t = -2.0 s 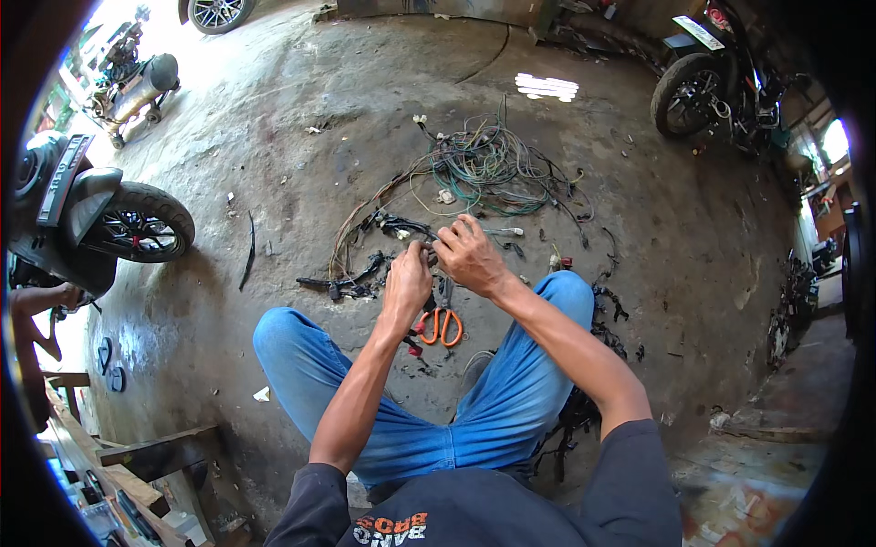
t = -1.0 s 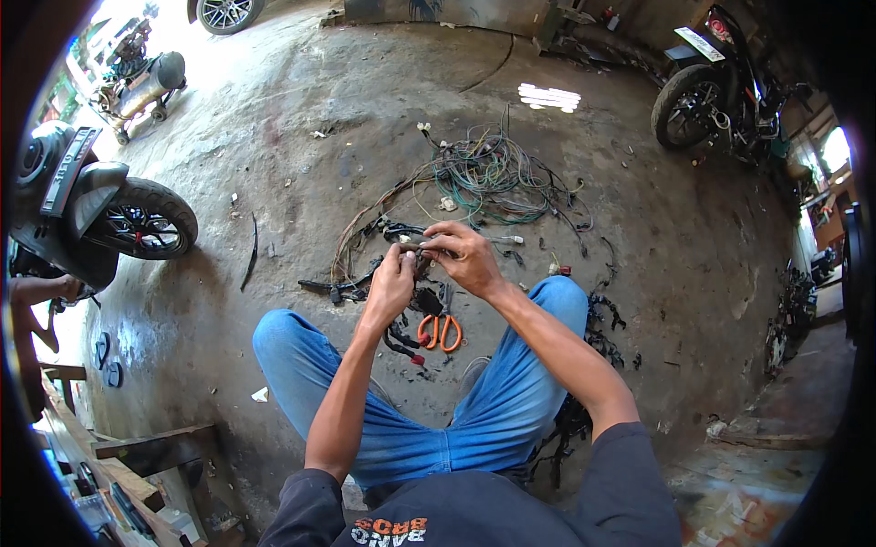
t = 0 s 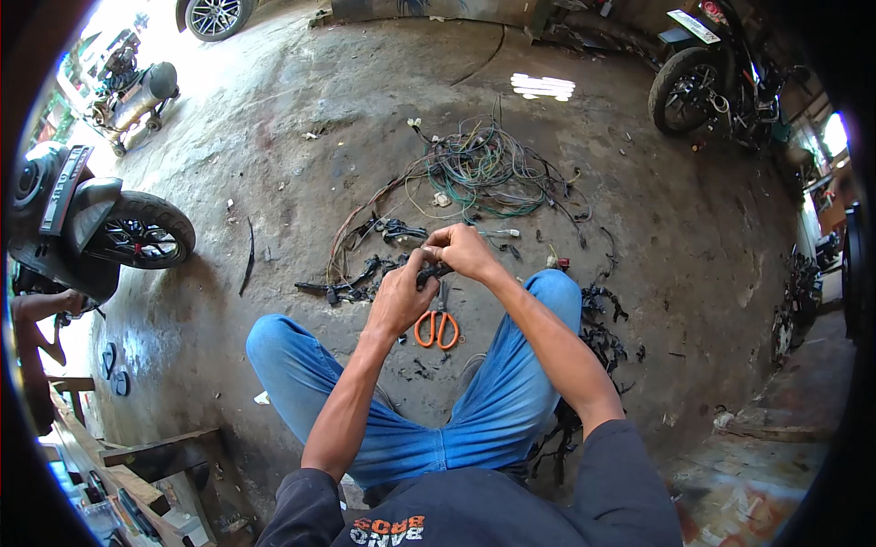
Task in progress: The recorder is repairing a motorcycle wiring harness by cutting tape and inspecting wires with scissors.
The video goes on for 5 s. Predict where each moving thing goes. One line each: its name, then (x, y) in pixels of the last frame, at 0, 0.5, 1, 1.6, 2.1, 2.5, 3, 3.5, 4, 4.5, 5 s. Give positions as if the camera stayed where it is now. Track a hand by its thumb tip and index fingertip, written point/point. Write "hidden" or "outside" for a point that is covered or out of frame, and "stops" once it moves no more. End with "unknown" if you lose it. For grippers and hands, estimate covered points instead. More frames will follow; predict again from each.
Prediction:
black taped wiring harness: (431, 271) (415, 254) (413, 252) (433, 250) (433, 257) (431, 257) (404, 241) (401, 243) (364, 243) (380, 248) (403, 253)
left hand: (430, 278)/(422, 255) (415, 260)/(406, 256) (403, 253)/(408, 258) (432, 258)/(449, 262) (413, 241)/(436, 274) (417, 248)/(433, 279) (392, 230)/(421, 235) (390, 240)/(425, 228) (344, 229)/(376, 210) (376, 232)/(397, 231) (400, 248)/(415, 273)
right hand: (425, 253)/(428, 250) (419, 272)/(427, 239) (414, 275)/(421, 256) (443, 273)/(456, 244) (440, 268)/(450, 254) (439, 269)/(443, 265) (429, 313)/(437, 316) (464, 278)/(475, 259) (417, 301)/(417, 289) (409, 318)/(426, 299) (439, 300)/(455, 299)

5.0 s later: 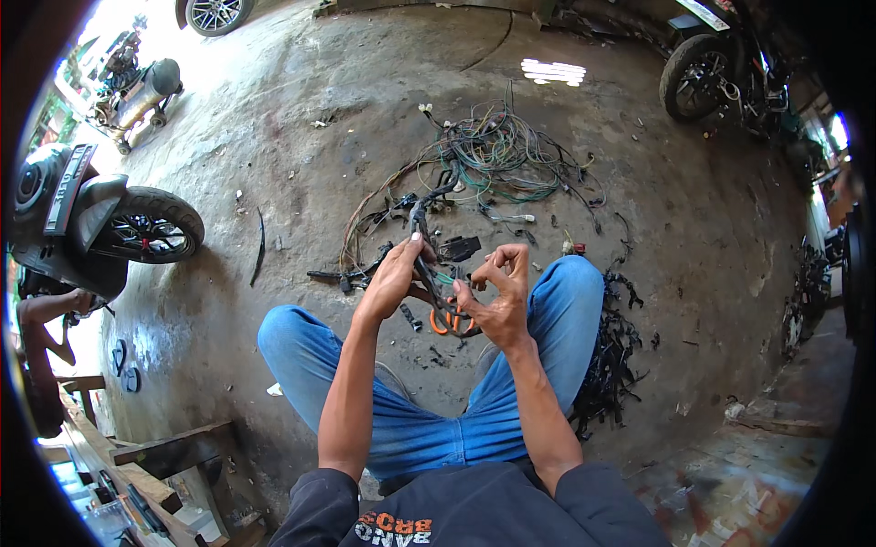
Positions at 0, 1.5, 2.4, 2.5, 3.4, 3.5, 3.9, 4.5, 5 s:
black taped wiring harness: (420, 238) (404, 229) (440, 238) (439, 237) (439, 237) (437, 238) (444, 231) (452, 224) (461, 236)
orange-handled scissors: (448, 316) (436, 313) (460, 322) (459, 321) (463, 317) (461, 314) (465, 301) (465, 290) (502, 303)
left hand: (417, 233)/(432, 259) (391, 218)/(399, 232) (425, 236)/(451, 235) (425, 236)/(450, 235) (424, 235)/(452, 239) (423, 235)/(451, 240) (433, 234)/(451, 241) (442, 232)/(458, 245) (452, 244)/(471, 246)
right hand: (459, 286)/(475, 284) (431, 305)/(432, 301) (447, 305)/(435, 310) (447, 306)/(435, 311) (444, 305)/(446, 312) (443, 301)/(447, 308) (451, 285)/(452, 302) (467, 262)/(457, 295) (507, 282)/(481, 304)

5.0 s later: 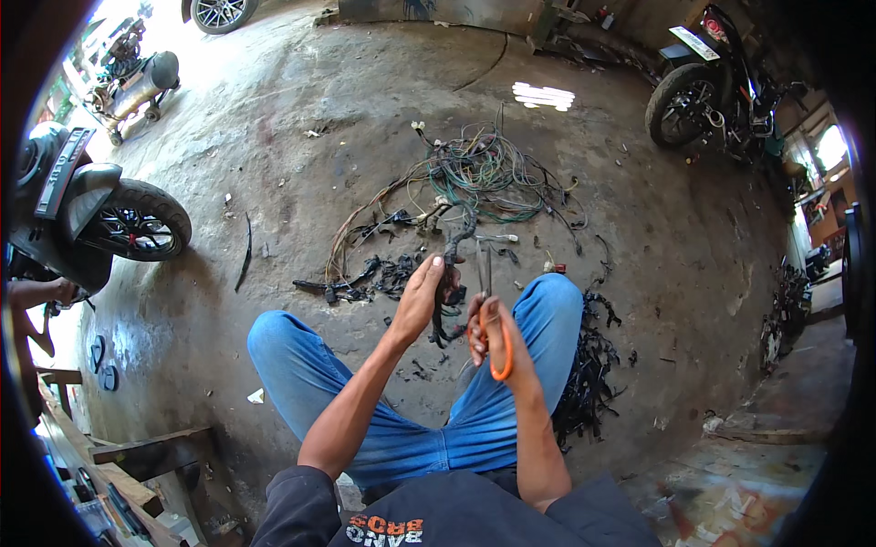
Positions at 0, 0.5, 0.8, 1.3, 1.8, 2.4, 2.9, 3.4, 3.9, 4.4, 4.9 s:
orange-handled scissors: (490, 317) (464, 331) (469, 337) (470, 347) (469, 343) (453, 338) (468, 330) (475, 325) (475, 319) (489, 329) (483, 329)
right hand: (496, 298)/(469, 318) (471, 313)/(454, 343) (475, 317)/(457, 344) (475, 328)/(451, 352) (474, 324)/(450, 347) (458, 320)/(440, 337) (483, 312)/(452, 338) (488, 301)/(459, 325) (477, 297)/(457, 322) (489, 308)/(477, 340) (487, 312)/(469, 334)

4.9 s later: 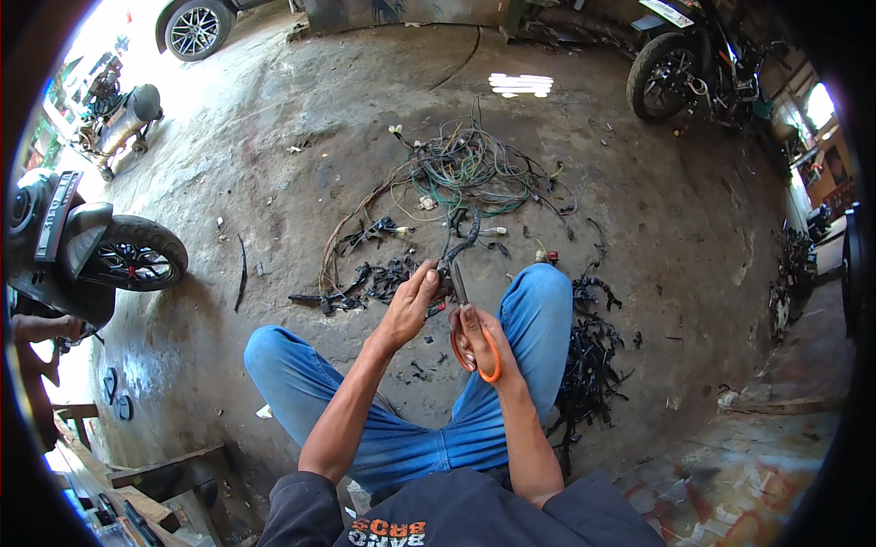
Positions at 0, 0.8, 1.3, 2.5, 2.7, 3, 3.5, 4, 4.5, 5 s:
black taped wiring harness: (446, 260) (451, 276) (391, 251) (412, 266) (416, 266) (419, 264) (427, 266) (420, 266) (432, 266) (437, 269)
orange-handled scissors: (469, 325) (504, 263) (451, 298) (430, 325) stops
left hand: (432, 273)/(440, 264) (438, 283)/(444, 289) (401, 250)/(390, 254) (396, 255)/(406, 259) (401, 259)/(409, 262) (404, 259)/(411, 260) (412, 262)/(423, 262) (407, 262)/(429, 266) (431, 275)/(428, 264) (426, 272)/(428, 266)
right hand: (469, 309)/(456, 332) (483, 244)/(489, 265) (440, 278)/(461, 285) (420, 280)/(427, 261) (422, 282)/(427, 266) (427, 280)/(432, 268) (438, 271)/(438, 273) (429, 276)/(437, 267) (440, 270)/(443, 271) (444, 262)/(440, 265)

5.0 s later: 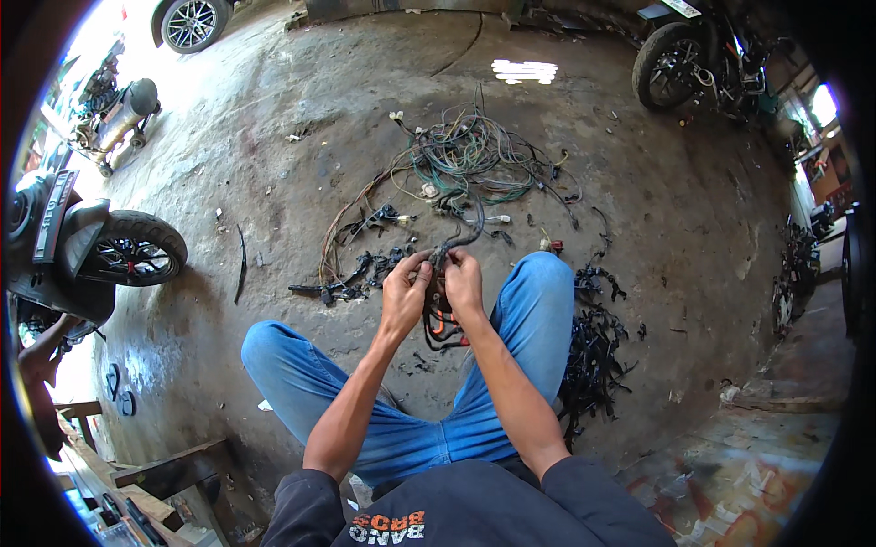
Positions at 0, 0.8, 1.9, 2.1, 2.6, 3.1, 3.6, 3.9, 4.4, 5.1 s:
black taped wiring harness: (439, 258) (428, 265) (429, 266) (425, 269) (425, 258) (419, 259) (412, 264) (411, 261) (434, 257) (417, 259)
left hand: (428, 262)/(430, 255) (415, 262)/(409, 263) (373, 260)/(367, 260) (388, 266)/(384, 262) (409, 269)/(399, 248) (407, 265)/(402, 267) (402, 259)/(405, 267) (401, 254)/(407, 260) (391, 267)/(390, 280) (405, 263)/(409, 277)
right hand: (447, 251)/(442, 255) (436, 263)/(427, 263) (442, 268)/(432, 252) (434, 271)/(430, 251) (426, 274)/(423, 255) (419, 277)/(421, 259) (417, 282)/(417, 262) (416, 280)/(415, 259) (441, 268)/(433, 256) (419, 276)/(423, 256)

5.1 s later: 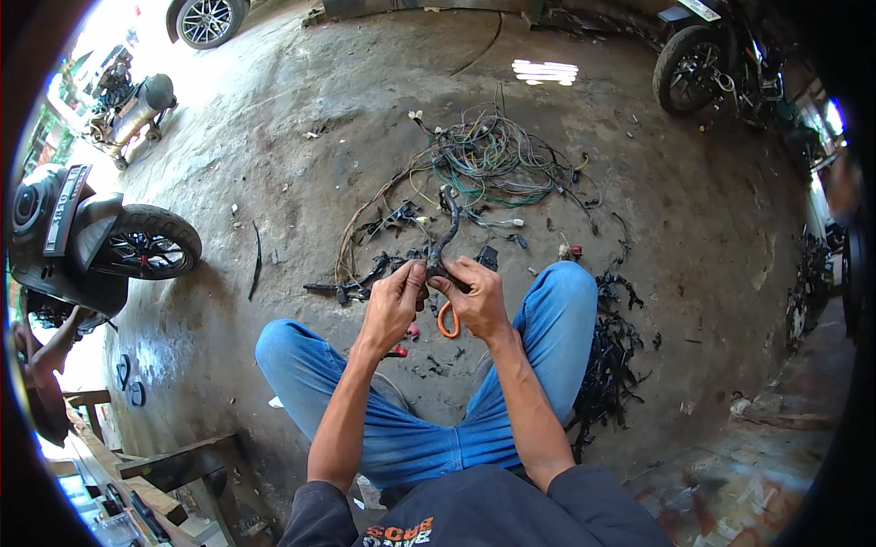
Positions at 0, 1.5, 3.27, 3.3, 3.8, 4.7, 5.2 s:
black taped wiring harness: (435, 263) (456, 282) (437, 278) (436, 278) (436, 274) (433, 276) (429, 283)
left hand: (423, 267)/(426, 281) (445, 294)/(446, 292) (409, 269)/(415, 277) (409, 269)/(415, 275) (404, 263)/(417, 279) (426, 271)/(422, 279) (420, 274)/(427, 285)
right hand: (437, 280)/(441, 260) (459, 292)/(462, 290) (441, 286)/(452, 262) (441, 286)/(452, 264) (435, 289)/(449, 271) (432, 290)/(447, 276) (432, 295)/(446, 280)

